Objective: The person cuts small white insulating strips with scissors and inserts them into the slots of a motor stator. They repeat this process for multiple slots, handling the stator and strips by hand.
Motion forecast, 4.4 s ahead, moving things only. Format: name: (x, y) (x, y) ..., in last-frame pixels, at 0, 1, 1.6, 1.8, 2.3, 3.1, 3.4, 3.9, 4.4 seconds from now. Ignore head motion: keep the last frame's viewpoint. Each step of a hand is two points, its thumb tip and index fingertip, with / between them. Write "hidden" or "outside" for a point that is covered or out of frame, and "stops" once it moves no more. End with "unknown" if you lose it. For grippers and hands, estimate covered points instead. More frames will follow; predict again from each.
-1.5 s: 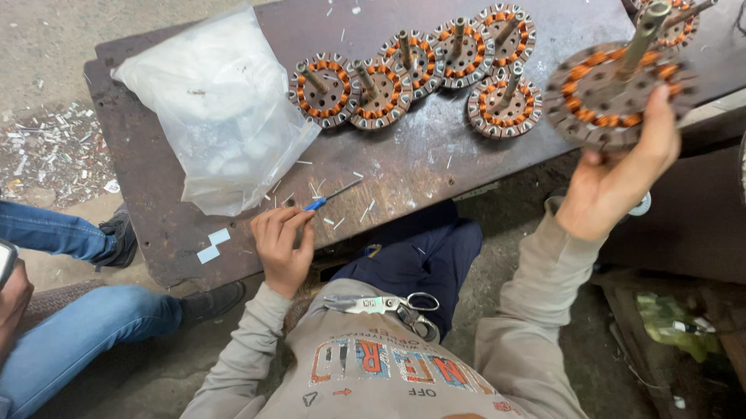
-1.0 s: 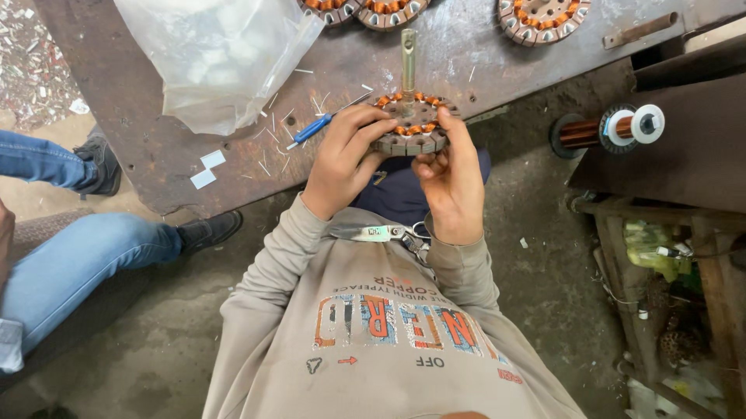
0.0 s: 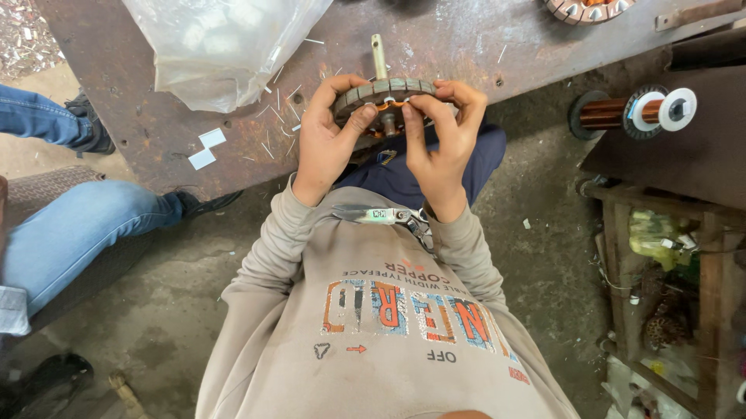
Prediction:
copper-wound motor stator with shaft: (388, 105) (371, 96) (372, 110) stops
large metal scissors: (396, 216) (403, 217) (415, 231) (408, 215) (348, 174) (336, 179) (335, 181) (376, 207) (398, 223)
small white insulating strip: (212, 137) (212, 137) (252, 148) (291, 160) (299, 171) (299, 162) (300, 163) (260, 172) (389, 177)
left hand: (371, 110)/(364, 86) (341, 111)/(321, 74) (236, 181)/(226, 167) (283, 204)/(263, 190) (282, 204)/(272, 201) (284, 180)/(279, 171) (286, 180)/(281, 172) (260, 184)/(247, 176) (375, 191)/(375, 174)
right hand: (407, 106)/(416, 99) (432, 253)/(427, 227) (413, 257)/(416, 243) (403, 253)/(418, 244) (334, 247)/(333, 224) (320, 216)/(341, 207) (326, 211)/(340, 207) (380, 234)/(403, 221) (390, 192)/(392, 181)

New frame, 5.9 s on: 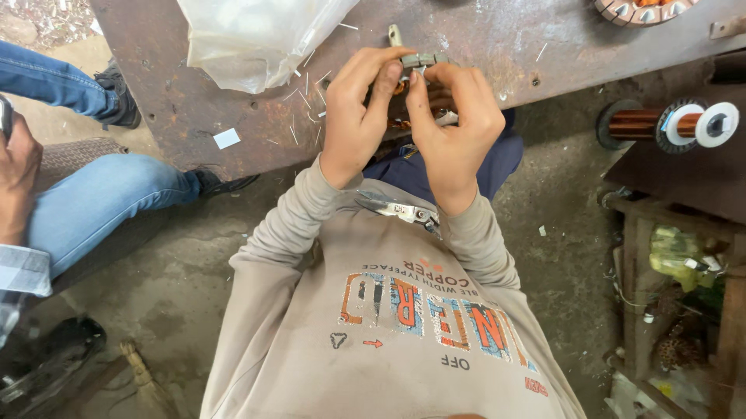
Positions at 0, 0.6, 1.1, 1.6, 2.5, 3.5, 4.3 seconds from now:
copper-wound motor stator with shaft: (415, 77) (435, 109) (428, 118) (431, 127) (434, 132) (425, 127) (400, 81)
small white insulating strip: (420, 71) (446, 121) (437, 130) (436, 145) (446, 146) (430, 127) (397, 56)
left hand: (402, 63)/(407, 50) (427, 126)/(430, 98) (428, 140)/(422, 105) (426, 154)/(431, 116) (430, 161)/(439, 134) (426, 143)/(420, 119) (246, 133)/(222, 114)
right hand: (416, 74)/(428, 72) (444, 121)/(465, 106) (435, 132)/(457, 105) (432, 145)/(453, 126) (437, 148)/(454, 137) (429, 131)/(436, 118) (432, 197)/(427, 184)

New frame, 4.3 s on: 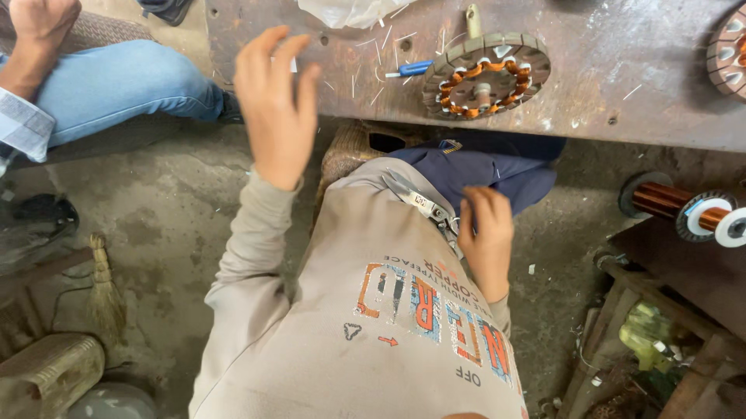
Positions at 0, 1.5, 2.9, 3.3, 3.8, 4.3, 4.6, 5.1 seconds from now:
copper-wound motor stator with shaft: (486, 79) (486, 79) (486, 79) (486, 79) (486, 79) (498, 69) (499, 102) (480, 116)
large metal scissors: (431, 211) (386, 140) (456, 193) stops
small white insulating strip: (293, 65) (366, 103) (451, 152) (455, 150) (447, 150) (511, 65) (512, 111) (499, 129)
left hand: (313, 71)/(299, 40) (355, 104)/(352, 94) (444, 153)/(447, 146) (452, 153)/(442, 150) (444, 141)/(436, 131) (521, 37)/(526, 37) (508, 93)/(519, 82) (494, 133)/(504, 97)
right hand: (465, 202)/(467, 188) (366, 173)/(395, 166) (461, 166)/(465, 152) (468, 149)/(469, 142) (448, 160)/(468, 138) (515, 71)/(530, 65) (515, 121)/(534, 111) (503, 125)/(531, 104)

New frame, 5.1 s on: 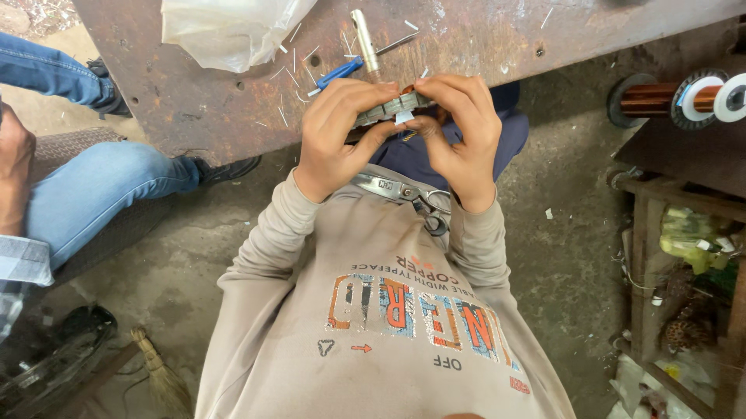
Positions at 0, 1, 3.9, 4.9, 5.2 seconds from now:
copper-wound motor stator with shaft: (394, 107) (386, 69) stops
large metal scissors: (404, 193) (404, 193) (402, 200) (340, 168) (334, 158)
small white insulating strip: (404, 118) (351, 60) stops
small white insulating strip: hidden hidden hidden (238, 134) (254, 139)
left hand: (399, 124)/(387, 91) (289, 51)/(289, 35) unknown
right hand: (409, 112)/(421, 85) (423, 125)/(436, 94) (432, 227)/(429, 213) (351, 210)/(359, 199) (344, 212)/(353, 185)

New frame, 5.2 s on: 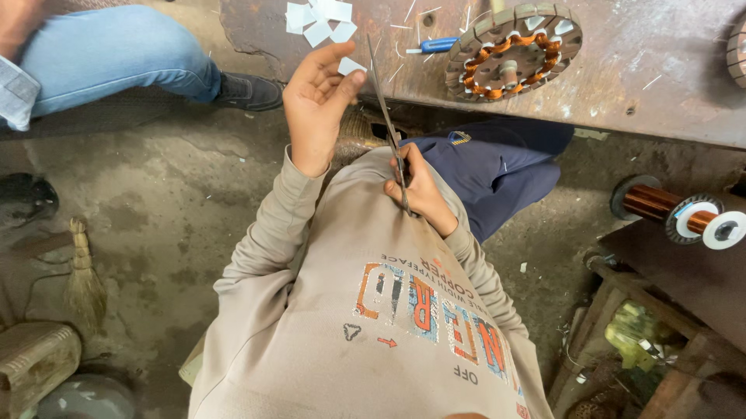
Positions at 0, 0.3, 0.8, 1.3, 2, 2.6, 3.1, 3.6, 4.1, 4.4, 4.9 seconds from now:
large metal scissors: (392, 130) (390, 127) (392, 132) (411, 156) (454, 200) (439, 194) stops
small white insulating strip: (352, 68) (367, 83) (373, 87) (359, 71) (479, 147) (488, 133) (464, 116) (506, 51) stops
left hand: (360, 77)/(351, 48) (366, 88)/(364, 70) (371, 91)/(366, 81) (360, 76)/(353, 65) (472, 152)/(478, 138) (481, 134)/(481, 124) (454, 113)/(442, 103) (486, 51)/(498, 22) (488, 50)/(500, 27) (504, 67)/(499, 25) (500, 48)/(495, 22)
right hand: (382, 186)/(398, 164) (369, 170)/(399, 152) (372, 156)/(402, 152) (405, 178)/(434, 180) (458, 238)/(469, 214) (498, 134)/(502, 123) (470, 118)/(480, 97) (509, 54)/(523, 43) (511, 44)/(537, 28) (532, 54)/(569, 6) (523, 39)/outside

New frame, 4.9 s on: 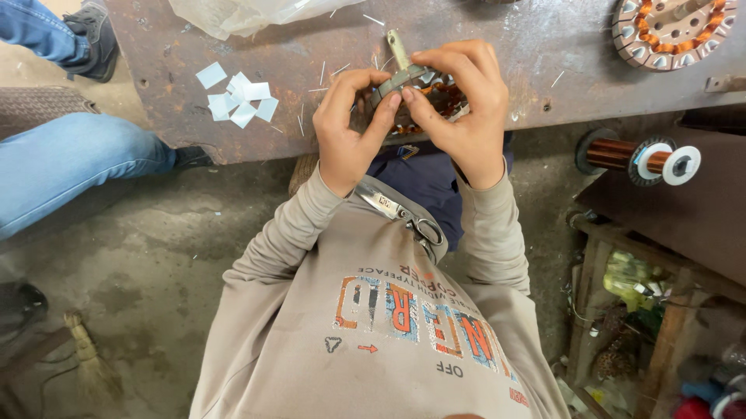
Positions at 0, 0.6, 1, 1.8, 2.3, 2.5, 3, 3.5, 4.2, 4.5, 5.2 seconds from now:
copper-wound motor stator with shaft: (417, 91) (424, 91) (424, 91) (424, 91) (424, 91) (424, 91) (424, 91) (424, 91) (424, 91) (420, 85) (436, 85)
large metal scissors: (400, 212) (410, 216) (414, 215) (357, 173) (357, 173) (364, 182) (416, 216) stops
small white insulating strip: (267, 109) (276, 112) (324, 151) (310, 143) (321, 146) (307, 142) (404, 175) (414, 177) (383, 176) (377, 109) (429, 80)
left hand: (394, 96)/(381, 77) (285, 124)/(274, 110) (320, 167)/(321, 159) (314, 147)/(308, 135) (317, 150)/(310, 140) (305, 146)/(296, 137) (399, 181)/(400, 168) (408, 185)/(410, 177) (375, 168)/(366, 161) (367, 133)/(363, 94) (413, 102)/(415, 60)
right hand: (408, 89)/(422, 52) (436, 256)/(435, 234) (443, 247)/(443, 230) (345, 208)/(373, 189) (354, 183)/(374, 187) (361, 202)/(386, 197) (432, 233)/(433, 205) (424, 182)/(426, 174) (391, 184)/(396, 166) (381, 124)/(387, 111) (437, 93)/(449, 62)

